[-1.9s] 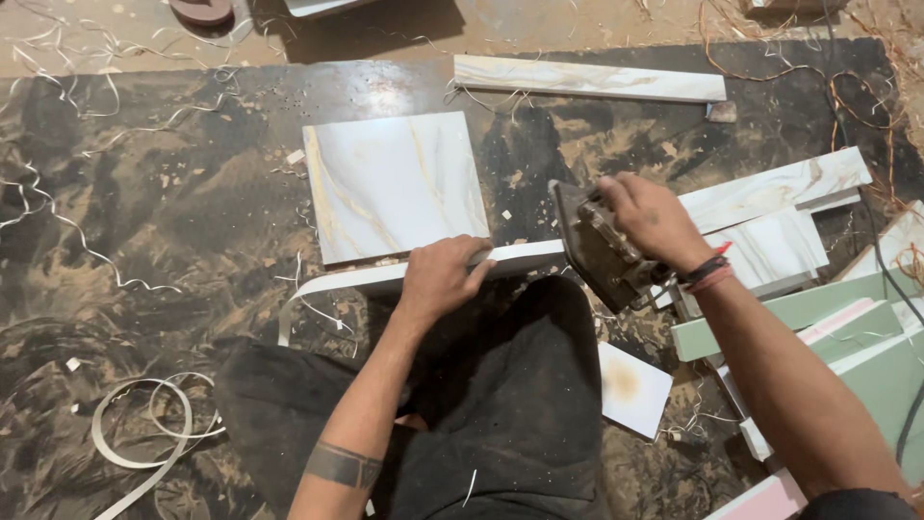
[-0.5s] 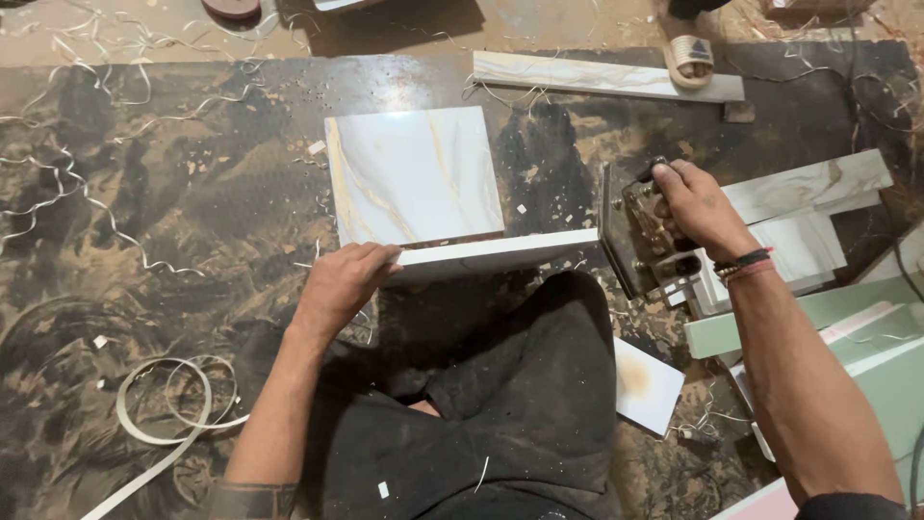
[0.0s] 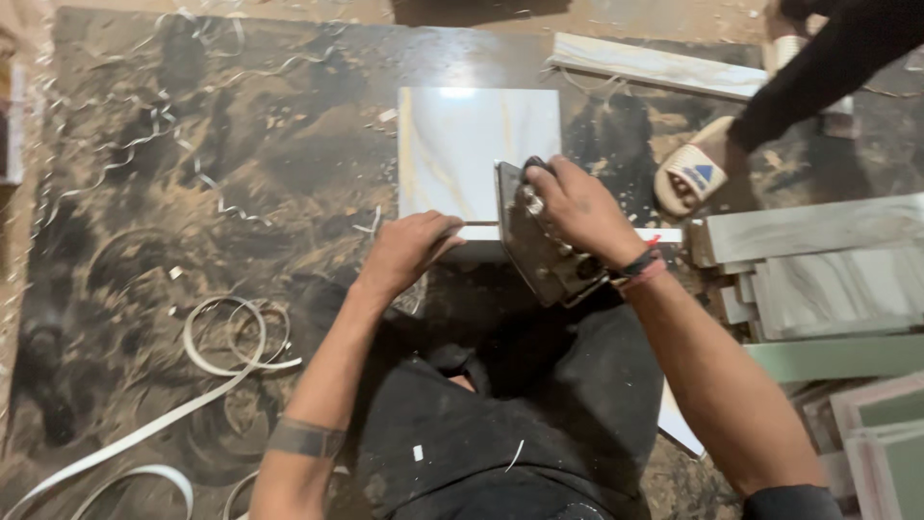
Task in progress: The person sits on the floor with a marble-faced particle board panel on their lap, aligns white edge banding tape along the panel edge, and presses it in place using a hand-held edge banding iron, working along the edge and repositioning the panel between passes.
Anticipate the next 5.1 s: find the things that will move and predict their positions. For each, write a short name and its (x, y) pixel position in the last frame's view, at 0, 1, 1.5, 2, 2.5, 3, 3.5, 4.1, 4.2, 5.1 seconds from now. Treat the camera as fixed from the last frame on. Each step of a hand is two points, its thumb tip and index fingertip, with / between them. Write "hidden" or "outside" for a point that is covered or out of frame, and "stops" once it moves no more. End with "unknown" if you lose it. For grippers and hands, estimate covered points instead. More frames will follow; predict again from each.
metal iron with black handle: (546, 243) (451, 234) (451, 236) (457, 243) (499, 250) (697, 235) (433, 250) (732, 246) (746, 276) (689, 404)
square marble-faced panel with grey-brown veins: (484, 243) (563, 250) (555, 252) (552, 255) (535, 248) (536, 240) (553, 240) (543, 244) (541, 242) (537, 250)
long white edge banding tape: (469, 233) (435, 226) (250, 367) stops
left hand: (457, 241)/(456, 226) (430, 225)/(422, 228) (430, 233)/(428, 224) (427, 236)/(424, 216) (429, 236)/(428, 219) (428, 235)/(428, 218) (421, 238)/(429, 226) (424, 238)/(424, 223) (422, 240)/(423, 222) (429, 249)/(432, 231)
right hand: (535, 172)/(544, 179) (454, 160)/(477, 175) (453, 160)/(473, 176) (448, 162)/(464, 185) (487, 168)/(505, 185) (727, 165)/(724, 188) (405, 181)/(423, 184) (756, 178)/(740, 201) (767, 211)/(758, 253) (621, 202)/(612, 203)

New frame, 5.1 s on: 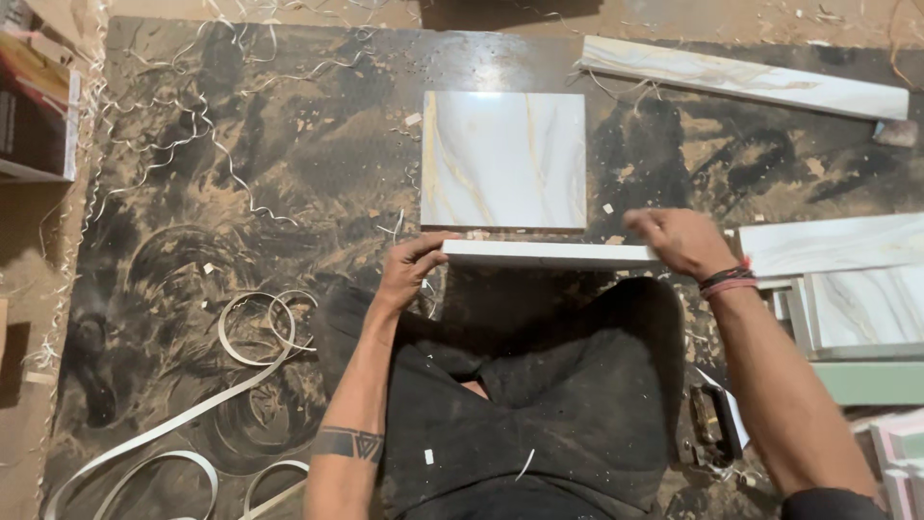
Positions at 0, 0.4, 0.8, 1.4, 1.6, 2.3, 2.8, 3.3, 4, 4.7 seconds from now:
metal iron with black handle: (710, 426) (710, 426) (710, 426) (710, 426) (710, 426) (710, 426) (710, 426) (710, 426) (803, 316) (637, 243)
square marble-faced panel with grey-brown veins: (556, 259) (560, 261) (555, 253) (568, 248) (570, 254) (533, 235) (575, 249) (587, 248) (583, 247) (540, 249)
long white edge banding tape: (277, 361) (277, 361) (277, 361) (277, 361) (277, 361) (277, 361) (492, 229) (477, 228) (486, 221) (503, 222)
left hand: (448, 255)/(452, 237) (446, 259)/(450, 254) (451, 251)/(452, 236) (448, 247)/(452, 230) (459, 252)/(454, 221) (433, 242)/(431, 222) (502, 245)/(496, 225) (493, 241)/(485, 222) stops
right hand: (645, 212)/(636, 212) (388, 229)/(404, 208) (622, 223)/(608, 221) (407, 253)/(410, 195) (388, 267)/(386, 210) (617, 237)/(625, 208) (700, 252)/(699, 232) (715, 332)/(738, 323) (866, 260)/(836, 289) (645, 156)/(651, 174)

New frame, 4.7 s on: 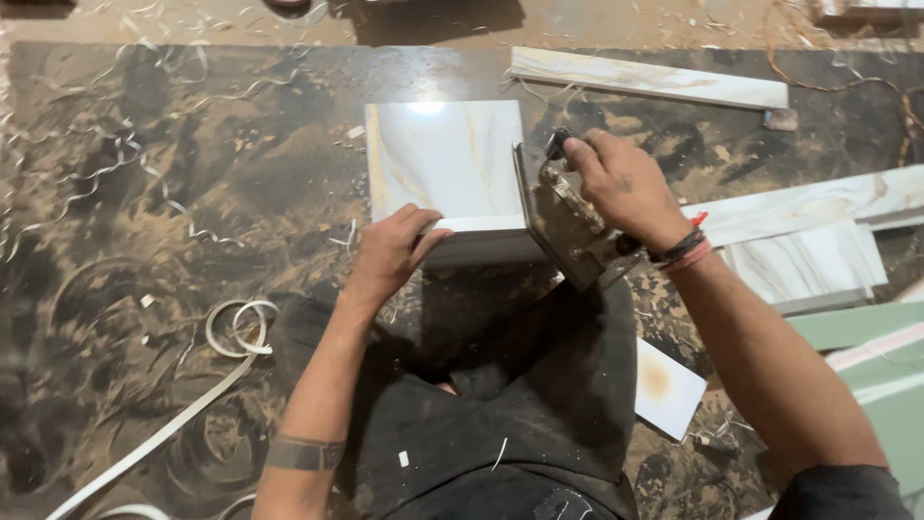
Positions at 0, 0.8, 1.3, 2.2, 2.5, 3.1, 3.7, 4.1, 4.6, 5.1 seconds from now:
metal iron with black handle: (575, 217) (489, 233) (669, 213) (637, 219) (633, 222) (688, 295) (705, 293) (673, 248) (657, 231) (648, 219)
square marble-faced panel with grey-brown veins: (491, 240) (442, 242) (509, 237) (517, 270) (508, 299) (498, 288) (538, 243) (515, 262) (510, 251) (507, 249)
long white edge banding tape: (455, 224) (429, 228) (440, 221) (449, 255) (454, 324) (414, 354) (480, 300) (458, 285) (467, 250) (451, 250)
left hand: (447, 232)/(437, 219) (428, 237)/(420, 221) (427, 232)/(416, 216) (428, 253)/(427, 243) (442, 330)/(442, 312) (480, 389)/(487, 338) (469, 297)/(485, 265) (464, 281)/(483, 257) (453, 256)/(453, 232) (444, 262)/(434, 245)
right hand: (574, 144)/(582, 162) (477, 158)/(496, 157) (677, 146)/(697, 148) (641, 156)/(659, 164) (646, 169)/(652, 183) (703, 256)/(710, 263) (720, 259)/(720, 262) (670, 198)/(672, 194) (646, 168)/(663, 161) (637, 157)/(654, 150)

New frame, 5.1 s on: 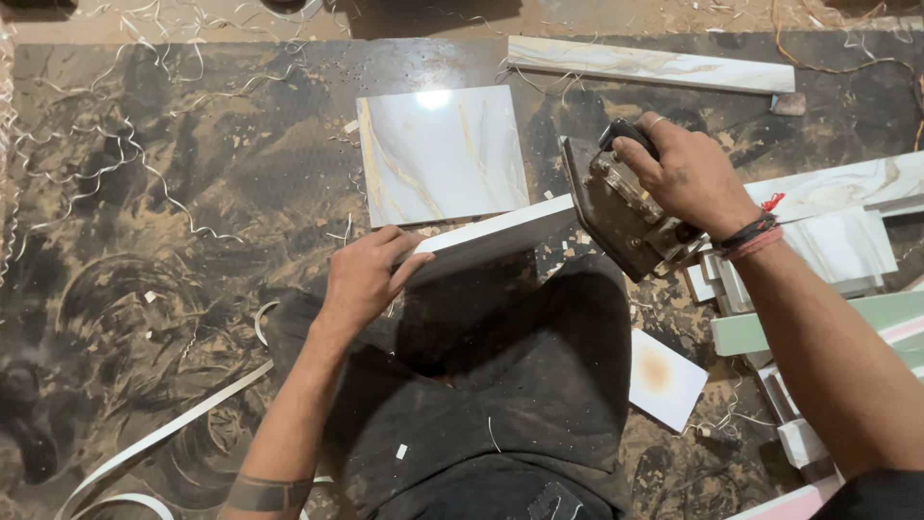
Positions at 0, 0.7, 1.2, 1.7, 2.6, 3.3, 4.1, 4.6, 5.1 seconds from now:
metal iron with black handle: (624, 208) (480, 235) (561, 203) (568, 210) (399, 250) (385, 263) (389, 257) (401, 251) (642, 202)
square marble-faced panel with grey-brown veins: (491, 241) (450, 257) (469, 248) (470, 246) (405, 262) (402, 266) (406, 265) (420, 256) (489, 236)
long white edge banding tape: (437, 243) (428, 250) (422, 245) (421, 241) (404, 237) (396, 237) (261, 368) stops
left hand: (427, 255)/(418, 238) (423, 266)/(417, 242) (405, 262)/(392, 242) (404, 255)/(392, 238) (385, 240)/(387, 246) (388, 236)/(392, 247) (360, 256)/(357, 250) (412, 249)/(401, 242) (407, 249)/(400, 233)
right hand: (620, 145)/(639, 138) (465, 170)/(489, 155) (563, 142)/(588, 127) (575, 142)/(595, 124) (401, 167)/(430, 157) (398, 175)/(429, 158) (401, 170)/(431, 150) (410, 172)/(439, 147) (659, 129)/(684, 129)

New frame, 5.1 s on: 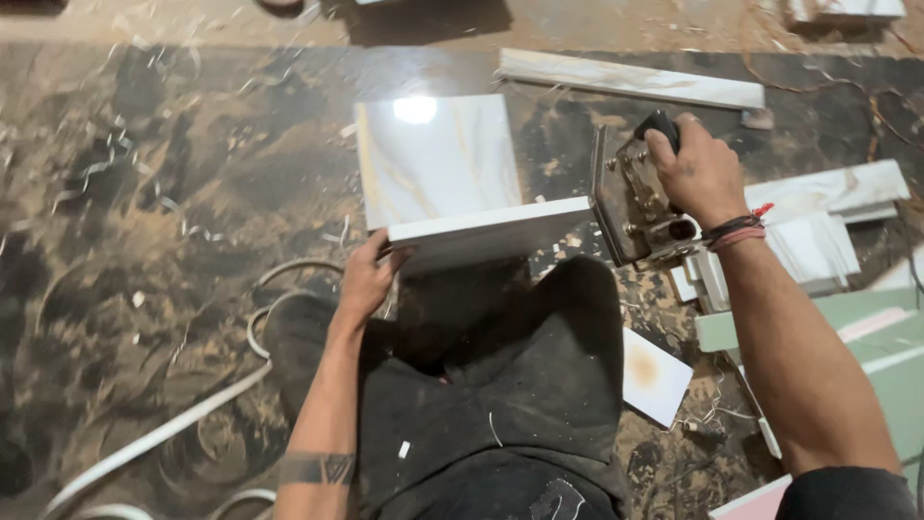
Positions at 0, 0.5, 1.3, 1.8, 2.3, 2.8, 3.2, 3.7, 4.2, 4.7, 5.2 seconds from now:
metal iron with black handle: (640, 198) (651, 353) (656, 369) stops
square marble-faced panel with grey-brown veins: (491, 234) (498, 235) (474, 233) (481, 243) (503, 238) (533, 258) (585, 259) (600, 280) (636, 189) (584, 179) (557, 162)
square marble-faced panel with gold veins: (437, 160) (437, 160) (437, 160) (437, 160) (437, 160) (437, 160) (437, 160) (437, 160) (437, 160) (389, 177) (386, 180)
left hand: (412, 246)/(404, 231) (406, 243)/(400, 228) (417, 249)/(407, 229) (411, 256)/(407, 236) (412, 267)/(398, 231) (450, 302)/(447, 281) (499, 331)/(521, 298) (467, 363)/(464, 336) (435, 304)/(431, 289) (354, 234)/(307, 227) (337, 242)/(296, 223)
right hand: (652, 133)/(674, 134) (637, 323)/(644, 326) (458, 194)/(467, 175) (463, 216)/(452, 199) (323, 247)/(334, 212) (494, 324)/(478, 318) (568, 296)/(564, 283) (623, 328)/(631, 310) (621, 237)/(642, 225) (595, 232)/(597, 222) (574, 211)/(578, 218)

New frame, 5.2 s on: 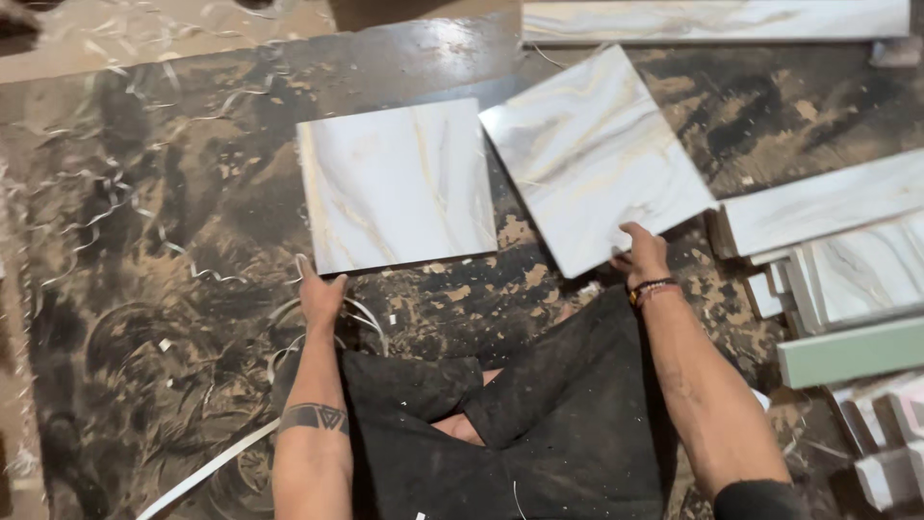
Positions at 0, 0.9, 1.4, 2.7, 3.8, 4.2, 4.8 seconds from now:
square marble-faced panel with gold veins: (397, 186) (414, 221) (478, 299) (511, 341) (485, 316) (498, 306) (534, 291)
long white edge banding tape: (267, 429) (267, 429) (267, 429) (164, 243) (441, 365) (442, 359) (437, 379)
left hand: (347, 270)/(303, 252) (315, 296)/(302, 287) (329, 300)/(319, 278) (183, 241)/(175, 231) (419, 351)/(415, 323) (407, 349)/(397, 321) (553, 318)/(568, 300)
right hand: (619, 219)/(625, 221) (524, 270)/(529, 233) (561, 311)/(577, 290) (492, 351)/(467, 329) (569, 309)/(562, 281) (618, 288)/(614, 265) (626, 295)/(625, 264)

